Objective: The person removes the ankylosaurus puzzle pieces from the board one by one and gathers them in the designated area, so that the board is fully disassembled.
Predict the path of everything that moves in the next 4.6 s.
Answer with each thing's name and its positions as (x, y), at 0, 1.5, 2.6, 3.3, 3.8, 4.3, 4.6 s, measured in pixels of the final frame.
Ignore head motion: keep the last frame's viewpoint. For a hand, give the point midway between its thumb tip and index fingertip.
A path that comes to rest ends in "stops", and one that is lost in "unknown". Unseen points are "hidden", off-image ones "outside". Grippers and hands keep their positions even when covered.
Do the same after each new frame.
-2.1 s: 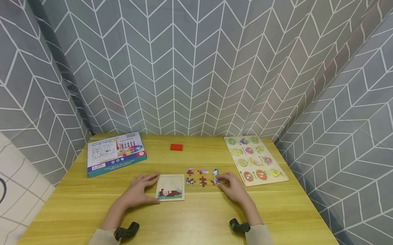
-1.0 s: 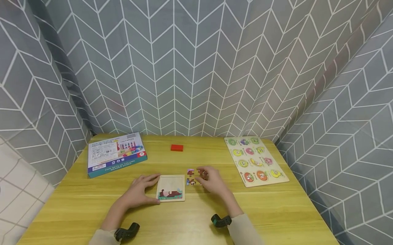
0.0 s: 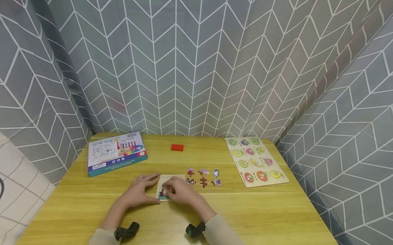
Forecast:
jigsaw piece with dinosaur front and teal corner: (163, 195) (163, 195) (193, 190) (191, 194) stops
right hand: (161, 191) (160, 196) (191, 192) (189, 196) (182, 187) (167, 192) (166, 196)

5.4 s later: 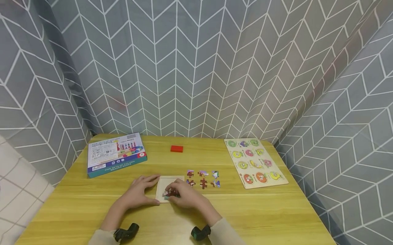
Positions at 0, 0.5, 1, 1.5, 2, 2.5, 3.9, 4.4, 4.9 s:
jigsaw piece with dark red dinosaur belly: (170, 195) (170, 191) (194, 186) (204, 195) (205, 196) hidden hidden hidden hidden
teal and red corner jigsaw piece: (178, 195) (178, 195) (178, 195) (178, 195) (178, 195) (178, 195) (178, 195) (177, 195) (195, 187)
right hand: (165, 196) (166, 192) (189, 186) (202, 194) (202, 196) (190, 189) (175, 196) (175, 196) (191, 189)

